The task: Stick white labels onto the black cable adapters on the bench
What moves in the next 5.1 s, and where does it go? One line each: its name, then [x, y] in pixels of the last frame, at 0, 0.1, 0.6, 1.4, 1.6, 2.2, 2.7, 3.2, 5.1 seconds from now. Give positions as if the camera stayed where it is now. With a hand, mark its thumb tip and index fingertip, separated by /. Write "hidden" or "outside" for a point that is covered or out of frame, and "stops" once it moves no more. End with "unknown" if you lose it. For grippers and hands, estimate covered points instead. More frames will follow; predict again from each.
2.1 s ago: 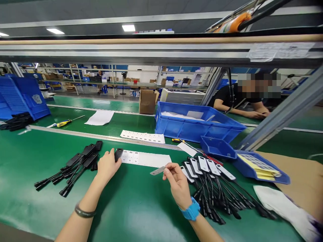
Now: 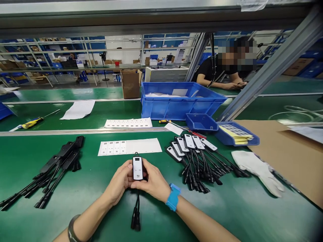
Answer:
black cable adapter: [138, 173] [138, 172] [142, 160] hidden hidden hidden hidden hidden hidden
black cable adapter: hidden hidden hidden hidden hidden hidden [120, 157] [143, 175] [139, 175]
white label: [138, 168] [138, 167] [141, 156] hidden hidden hidden hidden hidden hidden
white label: [123, 147] [123, 147] [123, 147] [123, 147] [123, 147] [137, 156] [144, 164] [144, 171] [138, 169]
left hand: [135, 164]/[141, 163] [136, 164]/[140, 162] [132, 161]/[135, 153] [118, 162]/[114, 154] [118, 162]/[114, 155] [69, 153]/[63, 145] [125, 158]/[121, 154] [146, 182]/[141, 165] [138, 170]/[140, 165]
right hand: [132, 182]/[133, 162] [134, 177]/[134, 157] [141, 164]/[142, 145] [141, 141]/[138, 137] [126, 145]/[125, 143] [144, 156]/[145, 155] [151, 156]/[152, 159] [146, 161]/[148, 163] [139, 173]/[138, 160]

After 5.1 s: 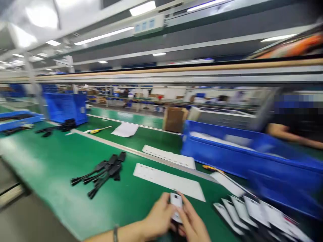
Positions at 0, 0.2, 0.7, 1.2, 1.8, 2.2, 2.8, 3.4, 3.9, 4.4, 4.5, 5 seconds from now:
black cable adapter: [176, 212] [179, 195] hidden hidden hidden hidden hidden hidden hidden hidden hidden hidden
black cable adapter: hidden hidden hidden hidden hidden hidden [177, 200] [185, 215] [186, 216] [179, 211] [179, 209] [177, 205]
white label: [176, 205] [178, 191] hidden hidden hidden hidden hidden hidden hidden hidden hidden hidden
white label: [152, 171] [152, 171] [152, 171] [152, 171] [152, 166] [182, 192] [191, 205] [186, 211] [187, 212] [179, 206] [178, 205] [176, 200]
left hand: [178, 205]/[178, 202] [172, 190]/[175, 186] [171, 203]/[166, 183] [175, 207]/[169, 185] [174, 209]/[172, 186] [114, 157]/[111, 152] [183, 211]/[180, 201] [190, 222]/[186, 208] [193, 221]/[187, 208] [178, 202]/[183, 204] [176, 198]/[182, 201] [181, 200]/[178, 196]
right hand: [177, 210]/[176, 195] [179, 202]/[177, 182] [221, 188]/[219, 182] [151, 176]/[156, 169] [157, 165]/[156, 167] [193, 197]/[192, 197] [199, 196]/[199, 200] [189, 200]/[191, 204] [190, 200]/[192, 205] [176, 208]/[179, 191] [171, 218]/[177, 187] [181, 199]/[176, 186]

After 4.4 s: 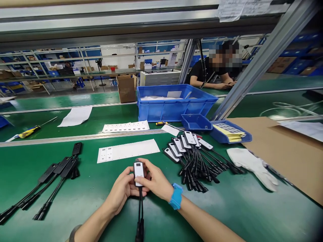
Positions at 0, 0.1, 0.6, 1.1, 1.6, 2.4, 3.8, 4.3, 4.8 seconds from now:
black cable adapter: [68, 169] [68, 169] [68, 169] [68, 169] [68, 169] [68, 169] [68, 169] [68, 169] [90, 171]
white label: [110, 154] [110, 154] [110, 154] [110, 154] [110, 154] [110, 154] [110, 154] [110, 158] [130, 162]
left hand: [136, 172]/[141, 171] [134, 170]/[140, 169] [138, 169]/[138, 165] [137, 169]/[136, 165] [138, 170]/[136, 166] [137, 170]/[136, 166] [142, 179]/[135, 158] [144, 179]/[137, 157] [76, 166]/[69, 162]
right hand: [137, 178]/[137, 161] [134, 188]/[135, 158] [139, 167]/[135, 157] [140, 185]/[132, 159] [141, 183]/[131, 160] [141, 182]/[130, 161] [115, 154]/[117, 147] [112, 155]/[111, 156] [140, 151]/[140, 156]

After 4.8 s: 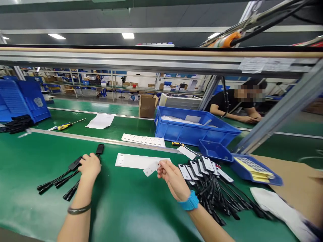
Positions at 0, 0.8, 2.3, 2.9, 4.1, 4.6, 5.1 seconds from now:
black cable adapter: [113, 168] [156, 181] [163, 188] [156, 184] hidden hidden hidden
white label: [151, 168] [165, 179] [164, 185] [156, 179] hidden hidden hidden
white label: [121, 160] [121, 160] [121, 160] [121, 160] [121, 160] [123, 162] [152, 166]
left hand: [100, 160]/[95, 156] [160, 188]/[156, 177] [166, 193]/[162, 184] [154, 177]/[156, 175] [154, 187]/[150, 168] [154, 188]/[152, 170] [109, 152]/[106, 150]
right hand: [162, 160]/[160, 166] [166, 171]/[167, 175] [164, 176]/[166, 169] [152, 189]/[153, 166] [127, 159]/[129, 152] [125, 158]/[124, 158] [161, 164]/[160, 165]

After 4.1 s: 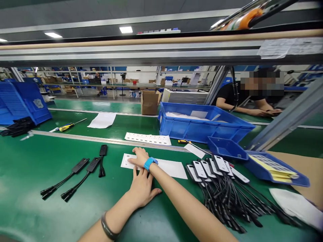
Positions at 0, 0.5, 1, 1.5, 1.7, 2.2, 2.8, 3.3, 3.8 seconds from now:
black cable adapter: [103, 152] [103, 152] [104, 150] [145, 170] [159, 183] [168, 193] [169, 193] [167, 192] [161, 187]
white label: [127, 161] [127, 163] [160, 168] [173, 174] [176, 180] [172, 187] [172, 187] [170, 186] [163, 182]
left hand: [162, 190]/[156, 169] [162, 191]/[158, 171] [111, 153]/[109, 151] [153, 172]/[148, 168] [168, 188]/[162, 182] [174, 199]/[168, 184] [175, 196]/[169, 184] [174, 196]/[167, 185] [162, 178]/[164, 176]
right hand: [131, 160]/[133, 153] [129, 159]/[128, 159] [169, 166]/[168, 167] [182, 170]/[180, 172] [179, 171]/[180, 173] [172, 177]/[172, 180] [172, 177]/[172, 181] [170, 177]/[172, 170] [162, 188]/[160, 167]

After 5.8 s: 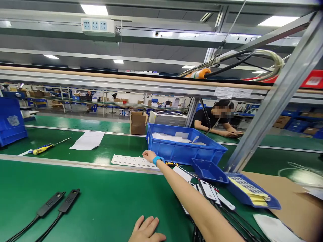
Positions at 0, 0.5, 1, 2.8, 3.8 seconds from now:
black cable adapter: [68, 202] [68, 202] [68, 202] hidden [157, 236]
white label: hidden hidden [136, 154] [162, 218] [165, 230]
small white label backing piece: hidden hidden [136, 154] [132, 234] [132, 234]

